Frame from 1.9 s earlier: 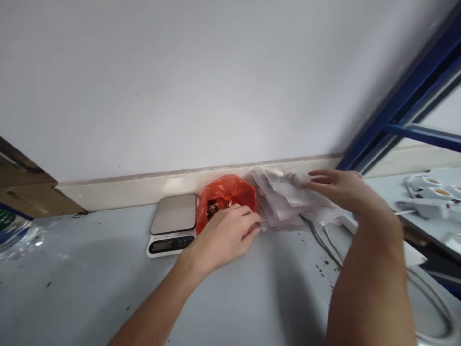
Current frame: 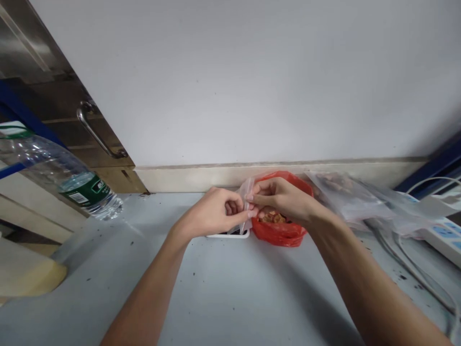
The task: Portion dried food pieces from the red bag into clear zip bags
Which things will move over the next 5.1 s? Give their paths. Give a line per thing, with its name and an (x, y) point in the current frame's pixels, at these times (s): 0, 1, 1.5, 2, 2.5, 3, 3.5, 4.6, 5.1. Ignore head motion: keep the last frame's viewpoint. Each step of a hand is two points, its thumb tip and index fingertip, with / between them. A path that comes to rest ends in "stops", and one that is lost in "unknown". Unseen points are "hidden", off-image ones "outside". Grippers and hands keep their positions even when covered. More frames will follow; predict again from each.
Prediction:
clear zip bag: (241, 207) (233, 193) (247, 185) (273, 182) (311, 168) (219, 178) (178, 216) (185, 212) (185, 212)
clear zip bag: (346, 195) (346, 195) (346, 195) hidden hidden hidden hidden (341, 193) (295, 190)
left hand: (253, 215)/(236, 224) (222, 194)/(220, 204) (223, 177)/(222, 167) (253, 168)/(249, 170) (296, 154)/(296, 156) (199, 170)/(191, 169) (185, 208)/(188, 205) (282, 210)/(287, 208) (264, 165)/(261, 174)
right hand: (239, 207)/(253, 209) (250, 190)/(251, 189) (248, 205)/(242, 163) (311, 206)/(296, 202) (311, 194)/(299, 179) (238, 178)/(242, 178) (179, 231)/(178, 233) (329, 181)/(334, 184) (276, 176)/(274, 182)

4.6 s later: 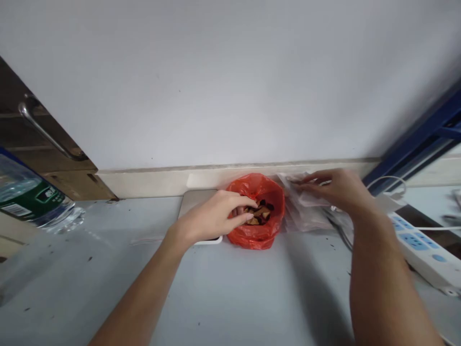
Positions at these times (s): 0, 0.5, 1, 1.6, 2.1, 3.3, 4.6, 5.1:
clear zip bag: (306, 195) (253, 196) (216, 197) (217, 201) (219, 202) (242, 183) (153, 222) (162, 220)
left hand: (249, 215)/(257, 212) (227, 170)/(228, 178) (197, 176)/(194, 167) (218, 212)/(217, 219) (221, 212)/(221, 217) (219, 177)/(214, 168) (137, 200)/(128, 208) (152, 222)/(160, 211)
right hand: (297, 183)/(302, 186) (237, 181)/(239, 187) (228, 209)/(247, 213) (218, 212)/(228, 215) (231, 208)/(229, 215) (271, 205)/(272, 209) (157, 218)/(151, 225) (152, 244)/(150, 247)

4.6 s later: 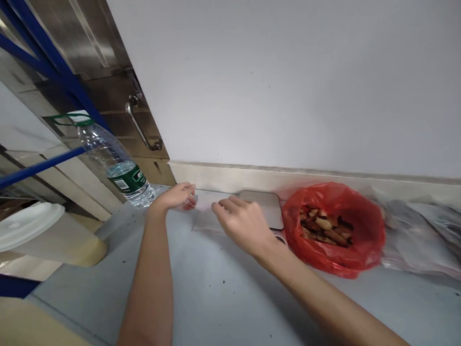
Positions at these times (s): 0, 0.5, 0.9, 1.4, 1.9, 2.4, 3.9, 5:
clear zip bag: (210, 211) (209, 210) (218, 216) (234, 213) stops
clear zip bag: hidden hidden hidden hidden hidden (453, 216) (310, 211) (312, 214)
left hand: (204, 189)/(196, 195) (211, 212)/(217, 202) (231, 215)/(232, 198) (296, 190)/(301, 182) (367, 239)/(376, 240) (361, 218)/(369, 215) (309, 194)/(299, 197) (304, 214)/(307, 223)
right hand: (226, 210)/(218, 215) (212, 232)/(208, 235) (216, 247)/(211, 247) (396, 191)/(377, 190) unknown

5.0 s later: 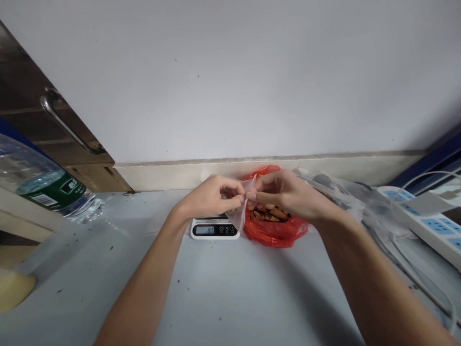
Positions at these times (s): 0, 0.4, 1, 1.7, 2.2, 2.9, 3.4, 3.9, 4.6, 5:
clear zip bag: (241, 202) (240, 201) (242, 200) (252, 190) (264, 171) (289, 153) (220, 149) (157, 214) (172, 218) (165, 213)
left hand: (239, 202)/(241, 210) (241, 204)/(241, 213) (240, 203)/(243, 211) (243, 179)/(245, 187) (232, 153)/(230, 154) (255, 146)/(257, 145) (191, 139)/(192, 138) (157, 200)/(147, 207) (188, 214)/(192, 193) (245, 192)/(254, 184)
right hand: (239, 202)/(256, 207) (243, 200)/(252, 203) (251, 202)/(258, 194) (262, 198)/(248, 192) (295, 197)/(286, 197) (296, 183)/(292, 171) (242, 180)/(248, 180) (166, 226)/(161, 232) (201, 227)/(193, 227) (307, 192)/(307, 186)

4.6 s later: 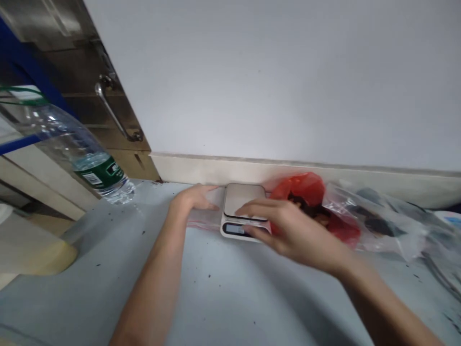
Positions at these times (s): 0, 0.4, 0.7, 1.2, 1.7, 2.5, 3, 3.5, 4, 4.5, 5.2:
clear zip bag: (206, 210) (217, 204) (217, 204) (217, 204) (217, 204) (217, 204) (217, 204) (217, 204) (217, 204) hidden hidden
clear zip bag: (371, 219) (365, 215) (363, 215) (292, 186) (285, 201) (290, 187) (303, 177) (340, 169) (263, 178) (201, 203) (204, 209)
left hand: (218, 209)/(220, 188) (292, 194)/(300, 187) (344, 199)/(345, 168) (292, 155)/(274, 158) (301, 201)/(288, 206) (287, 165)/(288, 169) (299, 159)/(287, 154) (330, 154)/(331, 152) (246, 144)/(236, 152) (190, 189)/(184, 192) (220, 210)/(217, 188)
right hand: (247, 224)/(234, 222) (360, 203)/(359, 197) (378, 193)/(372, 186) (333, 195)/(330, 204) (299, 200)/(313, 210) (295, 203)/(284, 183) (360, 220)/(363, 235) (338, 198)/(331, 186) (292, 180)/(299, 183) (197, 222)/(193, 225) unknown

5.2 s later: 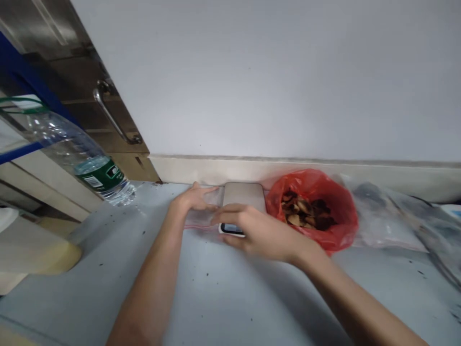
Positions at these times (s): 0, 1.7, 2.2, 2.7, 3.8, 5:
clear zip bag: (382, 216) (319, 203) (252, 182) (263, 185) (269, 192) (282, 171)
left hand: (218, 209)/(215, 188) (279, 160)/(275, 168) (228, 162)/(229, 166) (232, 166)/(235, 165) (276, 205)/(275, 209) (256, 162)/(256, 154)

